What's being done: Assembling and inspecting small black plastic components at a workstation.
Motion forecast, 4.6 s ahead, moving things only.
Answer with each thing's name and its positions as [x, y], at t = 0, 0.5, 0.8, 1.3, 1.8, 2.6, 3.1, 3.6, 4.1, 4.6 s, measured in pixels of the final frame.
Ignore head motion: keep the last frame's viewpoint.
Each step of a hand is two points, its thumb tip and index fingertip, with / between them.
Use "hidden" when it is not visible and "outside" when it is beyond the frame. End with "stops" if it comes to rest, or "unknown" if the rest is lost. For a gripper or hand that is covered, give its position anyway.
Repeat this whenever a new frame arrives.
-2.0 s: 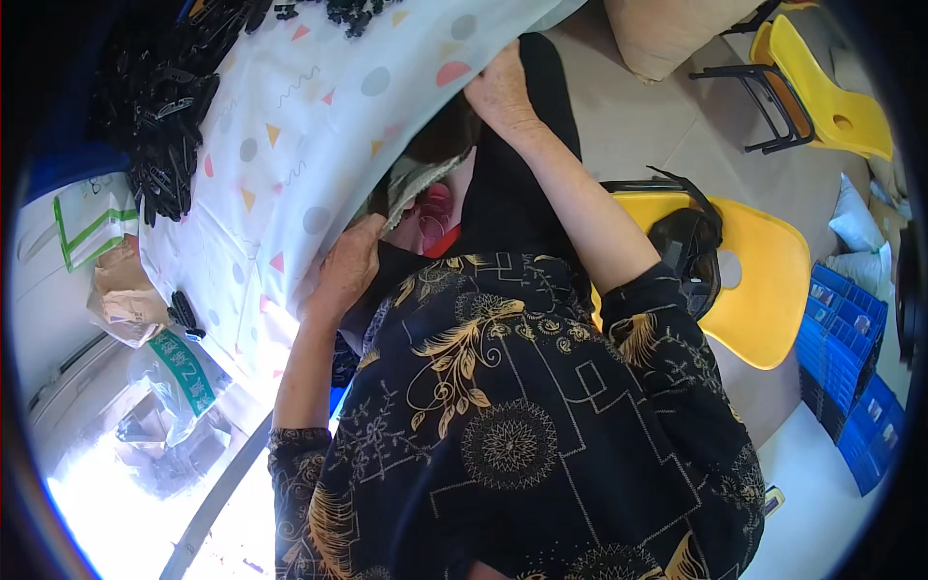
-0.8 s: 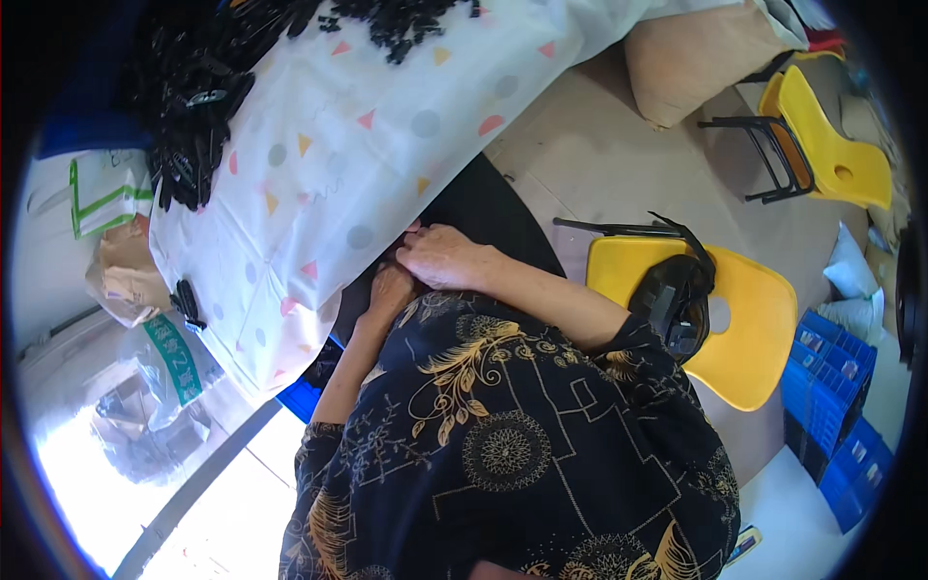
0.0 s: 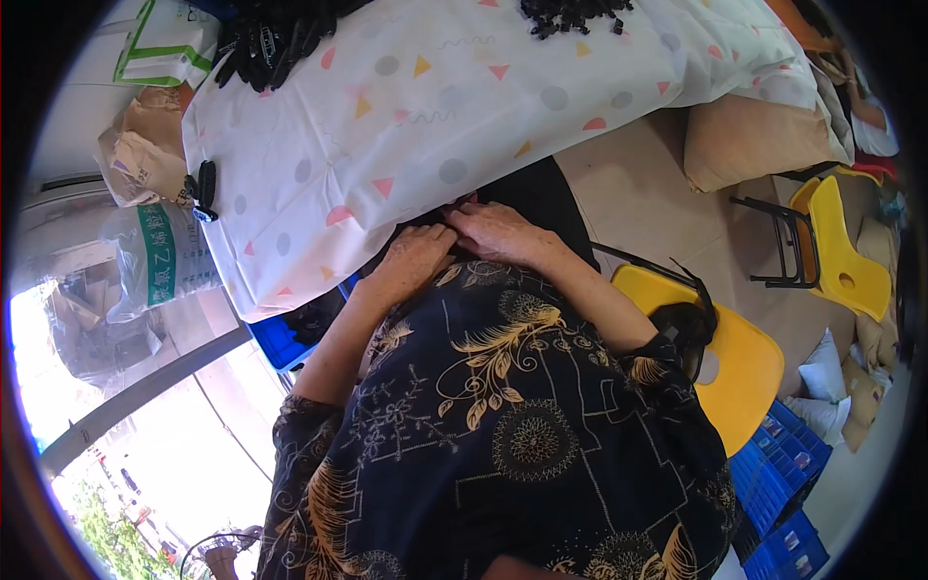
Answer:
black oblong plastic shell: hidden hidden hidden hidden hidden hidden hidden [429, 65] [435, 84] [444, 79]
small black plastic clip: hidden hidden hidden hidden hidden hidden outside [475, 44] [466, 62] [457, 78]
left hand: [448, 262]/[450, 243] [381, 187]/[402, 173] [353, 169]/[360, 156] [336, 156]/[340, 144] [346, 160]/[347, 152] [337, 40]/[331, 32] [339, 39]/[335, 32] [423, 75]/[417, 58] [428, 98]/[430, 72] [429, 90]/[442, 69]
right hand: [465, 240]/[457, 225] [461, 242]/[453, 224] [467, 238]/[463, 222] [475, 258]/[462, 238] [451, 264]/[438, 243] outside [486, 2]/outside [496, 50]/[482, 36] [469, 72]/[471, 63] [478, 75]/[470, 69]

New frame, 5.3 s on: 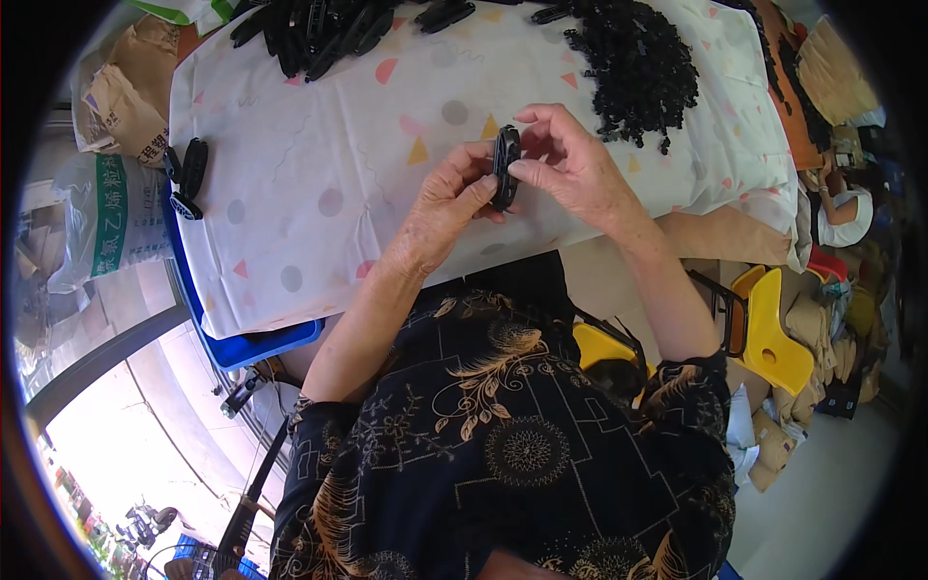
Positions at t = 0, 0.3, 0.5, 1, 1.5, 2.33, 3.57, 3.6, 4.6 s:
black oblong plastic shell: [505, 167] [500, 163] [507, 152] [525, 99] [520, 129] [509, 193] [511, 208] [514, 209] [512, 188]
black oblong plastic shell: [551, 14] [551, 14] [551, 14] [551, 14] [552, 47] [548, 150] [558, 177] [561, 178] [544, 160]
small black plastic clip: hidden hidden hidden hidden hidden [580, 149] [557, 169] [560, 170] hidden
left hand: [498, 178]/[507, 153] [510, 199]/[493, 138] [508, 192]/[499, 124] [520, 133]/[530, 79] [551, 24]/[551, 14] [529, 147]/[533, 132] [546, 187]/[542, 162] [548, 192]/[545, 165] [537, 201]/[525, 147]
right hand: [517, 166]/[515, 132] [508, 179]/[499, 147] [501, 168]/[490, 141] [519, 117]/[510, 94] [565, 55]/[571, 50] [587, 165]/[594, 161] [562, 182]/[573, 165] [562, 182]/[571, 163] [551, 171]/[553, 172]

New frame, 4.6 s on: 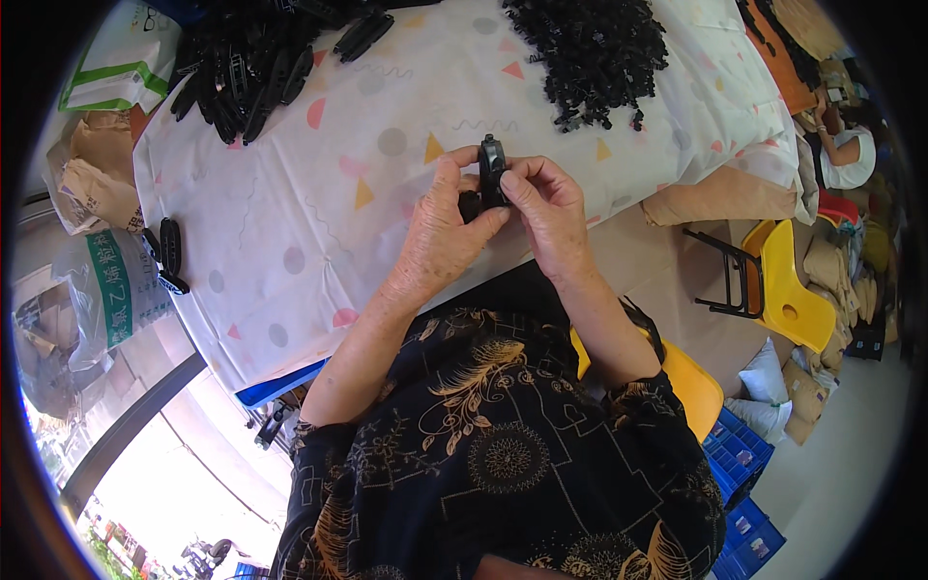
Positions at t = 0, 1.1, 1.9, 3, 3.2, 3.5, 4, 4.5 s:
black oblong plastic shell: [468, 206] [467, 204] [447, 203] hidden hidden hidden [266, 236] [266, 236]
black oblong plastic shell: [492, 173] [490, 170] [458, 167] hidden hidden hidden [212, 301] [212, 301]
black oblong plastic shell: [368, 38] [368, 38] [368, 38] hidden hidden [372, 57] [356, 127] [353, 188]
left hand: [499, 212]/[477, 156] [500, 212]/[476, 152] [468, 205]/[456, 144] [363, 53]/[371, 31] [357, 52]/[361, 35] [356, 66]/[359, 59] [339, 139]/[344, 130] [343, 189]/[336, 180]
right hand: [506, 180]/[509, 179] [500, 185]/[504, 186] [466, 186]/[458, 174] [558, 142]/[564, 140] [542, 150]/[548, 146] [515, 167]/[523, 163] [499, 202]/[505, 198] [497, 176]/[501, 164]

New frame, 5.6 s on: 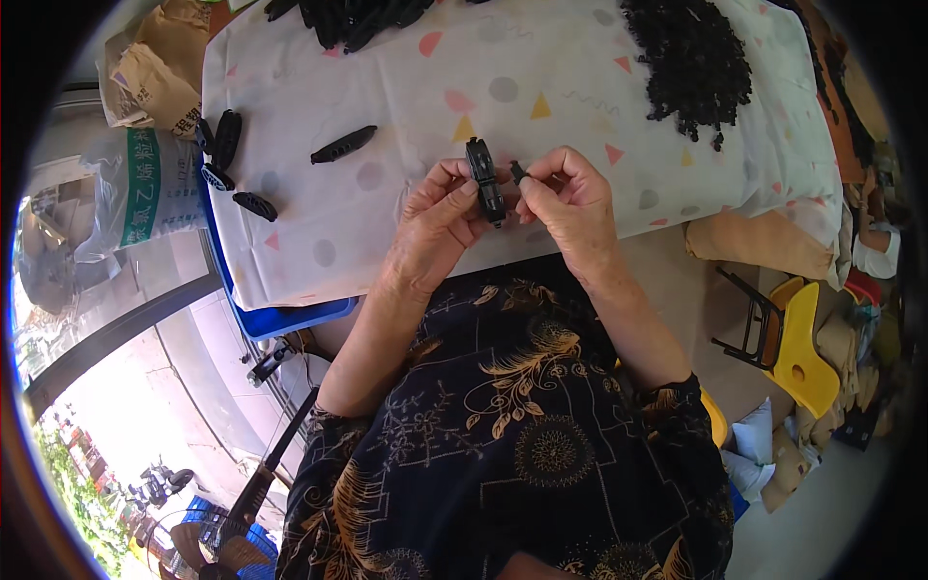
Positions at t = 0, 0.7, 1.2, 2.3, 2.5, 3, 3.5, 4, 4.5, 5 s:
black oblong plastic shell: [484, 180] [497, 178] [494, 176] [303, 126] [283, 145] stops
black oblong plastic shell: outside outside outside outside outside [504, 3] [522, 133] [547, 146] stops
small black plastic clip: hidden hidden hidden [653, 118] [652, 123] [654, 85] [602, 117] [566, 152] [558, 154] [558, 159]
left hand: [469, 182]/[474, 170] [488, 187]/[486, 174] [510, 209]/[491, 169] [337, 100]/[342, 79] [446, 26]/[453, 7] [495, 15]/outside [507, 133]/[522, 111] [539, 164]/[535, 114] [537, 163]/[526, 109] [535, 169]/[518, 107]
right hand: [521, 182]/[529, 179] [519, 181]/[519, 183] [507, 185]/[506, 154] [650, 137]/[662, 119] [660, 134]/[663, 120] [668, 84]/[658, 74] [624, 115]/[618, 99] [574, 159]/[584, 158] [564, 171]/[570, 166] [562, 174]/[571, 170]

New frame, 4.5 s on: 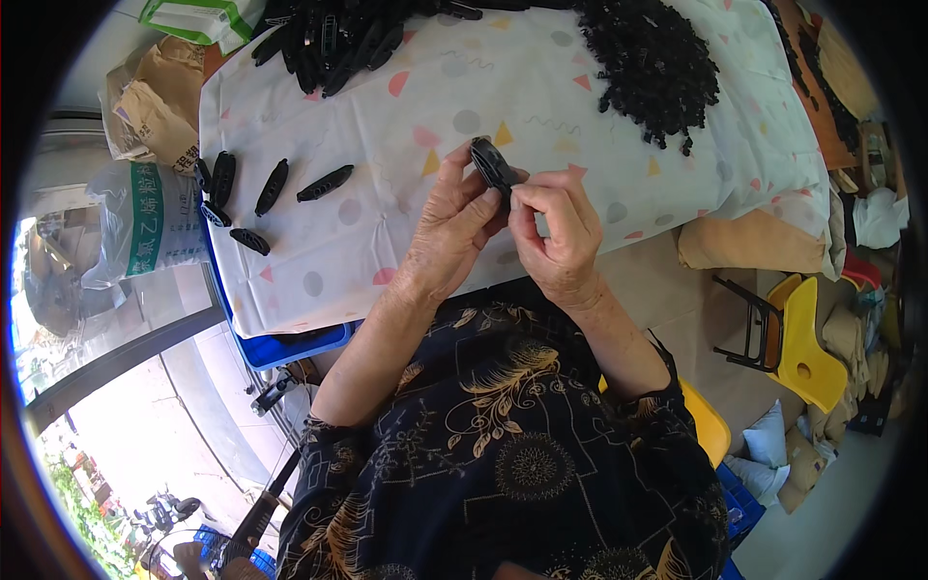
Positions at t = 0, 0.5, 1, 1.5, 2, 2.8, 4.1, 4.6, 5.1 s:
black oblong plastic shell: [494, 170] [496, 175] [406, 171] [364, 202] [339, 186] [429, 198] [261, 136] stops
black oblong plastic shell: hidden hidden hidden hidden hidden hidden hidden [439, 111] [456, 153]
small black plastic clip: [515, 180] [514, 184] [425, 177] hidden hidden hidden hidden hidden hidden
small black plastic clip: hidden hidden hidden hidden hidden hidden [564, 95] [529, 123] [473, 161]
left hand: [497, 190]/[485, 139] [495, 196]/[478, 139] [417, 193]/[400, 143] [390, 211]/[372, 167] [371, 205]/[352, 157] [448, 227]/[420, 166] [378, 64]/[375, 57] [442, 120]/[432, 114] [466, 187]/[455, 149]
right hand: [524, 195]/[525, 190] [521, 199]/[525, 194] [437, 191]/[432, 186] [391, 199]/[395, 188] [367, 182]/[374, 179] [425, 221]/[413, 200] [573, 83]/[565, 73] [538, 125]/[533, 108] [490, 159]/[483, 154]

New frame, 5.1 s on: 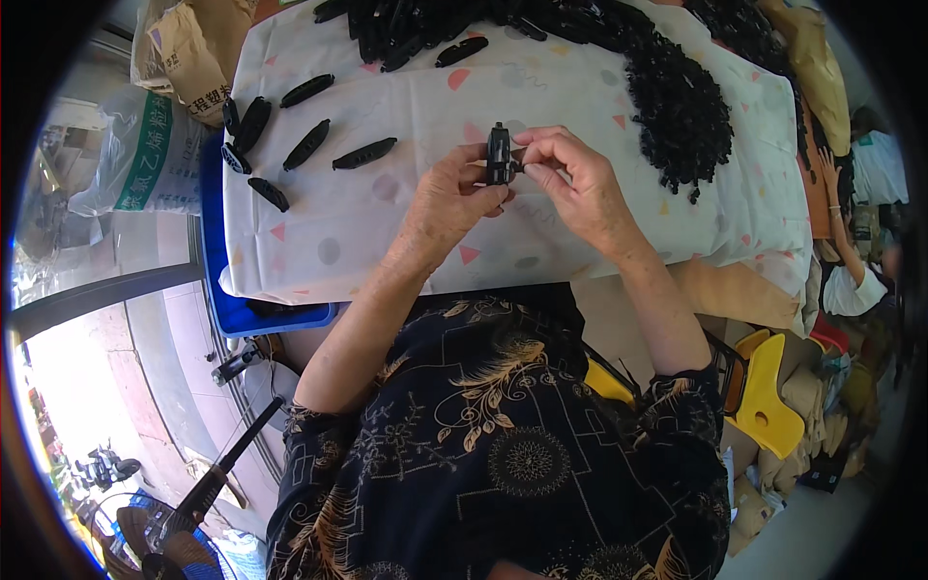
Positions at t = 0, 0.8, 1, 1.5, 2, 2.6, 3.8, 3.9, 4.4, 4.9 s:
black oblong plastic shell: [499, 157] [487, 162] [485, 154] [504, 147] [480, 145] [452, 143] [476, 219] [475, 220] [476, 216] [493, 194]
black oblong plastic shell: [461, 51] [461, 51] [461, 51] [461, 51] [463, 52] [483, 90] [517, 185] [515, 188] [515, 179] [521, 168]
left hand: [504, 189]/[496, 153] [498, 193]/[482, 155] [497, 184]/[474, 133] [507, 177]/[507, 119] [456, 68]/[457, 56] [480, 96]/[479, 79] [507, 189]/[515, 176] [506, 191]/[514, 178] [503, 185]/[513, 167] [527, 190]/[512, 138]
right hand: [533, 169]/[529, 162] [504, 174]/[496, 142] [488, 175]/[476, 143] [504, 164]/[496, 142] [649, 168]/[656, 160] [594, 138]/[595, 143] [536, 191]/[538, 184] [535, 194]/[536, 187] [529, 177]/[523, 154] [526, 171]/[514, 146]

